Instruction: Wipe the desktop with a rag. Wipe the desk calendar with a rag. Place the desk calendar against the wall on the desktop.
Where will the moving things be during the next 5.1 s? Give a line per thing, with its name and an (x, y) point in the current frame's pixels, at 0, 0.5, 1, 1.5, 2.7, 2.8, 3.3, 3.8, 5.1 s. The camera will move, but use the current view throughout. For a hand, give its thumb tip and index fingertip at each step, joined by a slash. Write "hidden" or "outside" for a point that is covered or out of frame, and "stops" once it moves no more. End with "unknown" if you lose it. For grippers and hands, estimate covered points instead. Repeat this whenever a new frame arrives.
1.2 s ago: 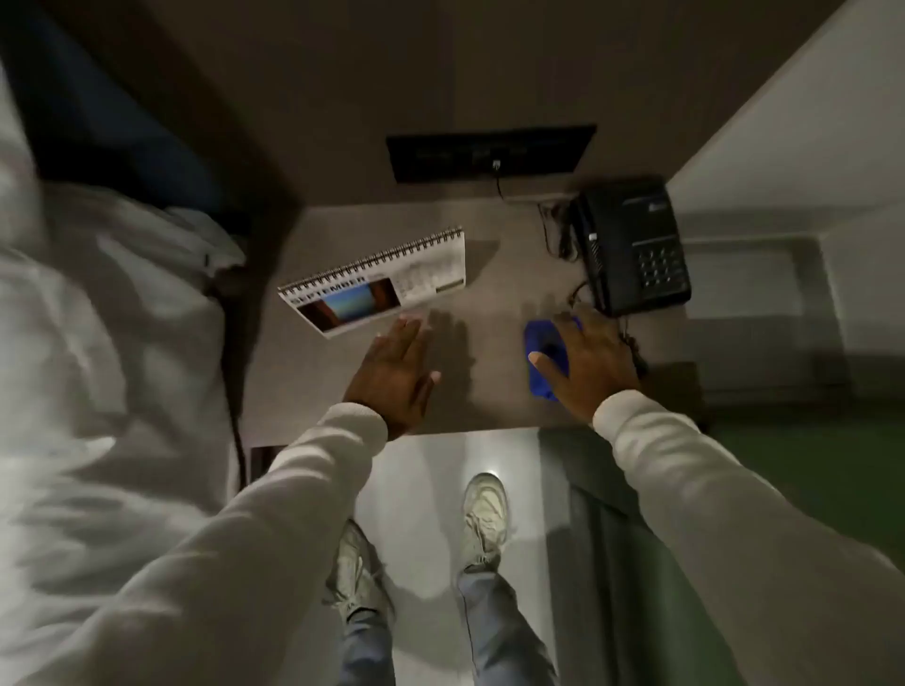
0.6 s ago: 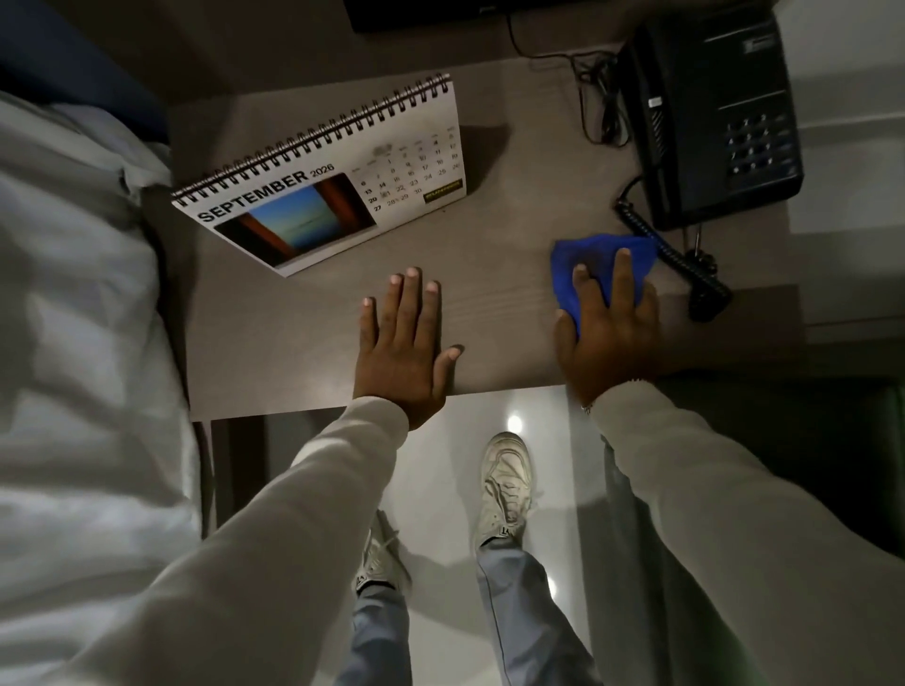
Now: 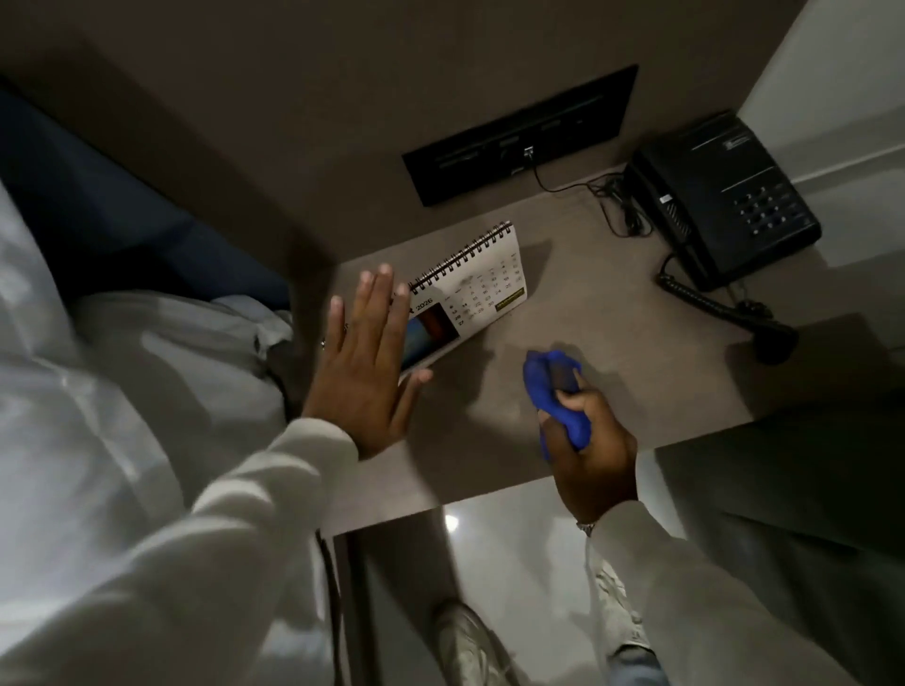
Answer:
blue rag: (556, 396) (519, 321) (438, 310) (451, 295) (442, 311) (471, 278) (465, 288) (466, 322) (629, 383)
spiral-bound desk calendar: (441, 308) (430, 315) (422, 285) (422, 279) (434, 291) (432, 294) (435, 295) (438, 294) (415, 295)
left hand: (427, 366)/(400, 290) (423, 336)/(434, 239) (411, 316)/(422, 214) (407, 312)/(420, 213) (423, 349)/(440, 243) (423, 348)/(439, 243) (423, 347)/(436, 242) (426, 344)/(437, 240) (293, 302)/(324, 306)
right hand: (552, 416)/(554, 404) (514, 332)/(540, 294) (418, 339)/(430, 305) (427, 323)/(445, 292) (416, 325)/(450, 298) (450, 289)/(486, 264) (441, 304)/(472, 276) (464, 334)/(478, 297) (491, 211)/(502, 213)

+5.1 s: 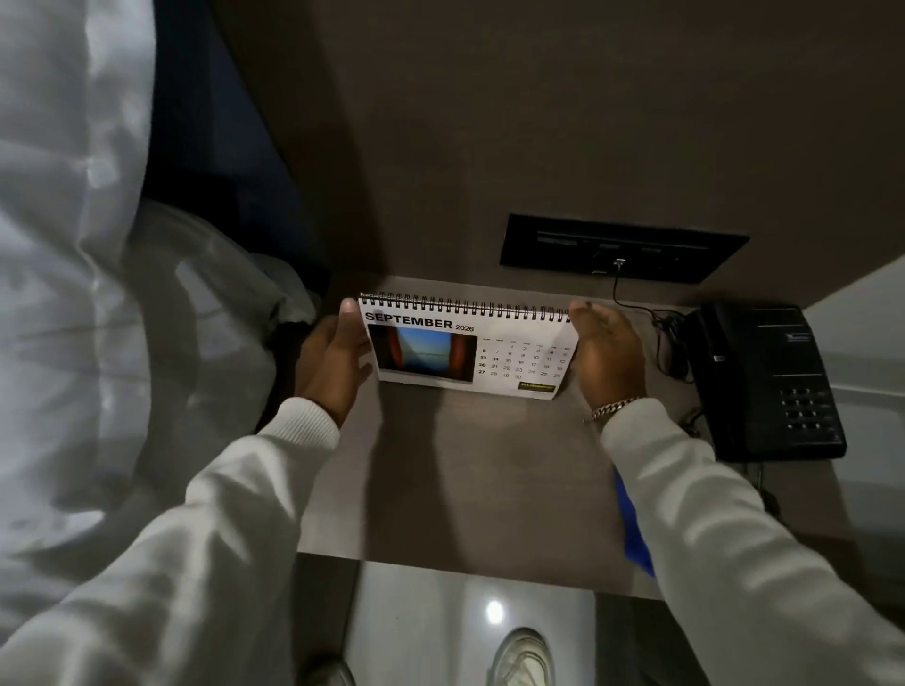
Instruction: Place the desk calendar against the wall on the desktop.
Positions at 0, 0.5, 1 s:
spiral-bound desk calendar: (468, 347) (465, 295) (460, 304)
left hand: (352, 301)/(374, 316) (387, 227)/(398, 256) (379, 234)/(376, 267)
right hand: (574, 303)/(577, 307) (576, 266)/(606, 245) (559, 255)/(605, 251)

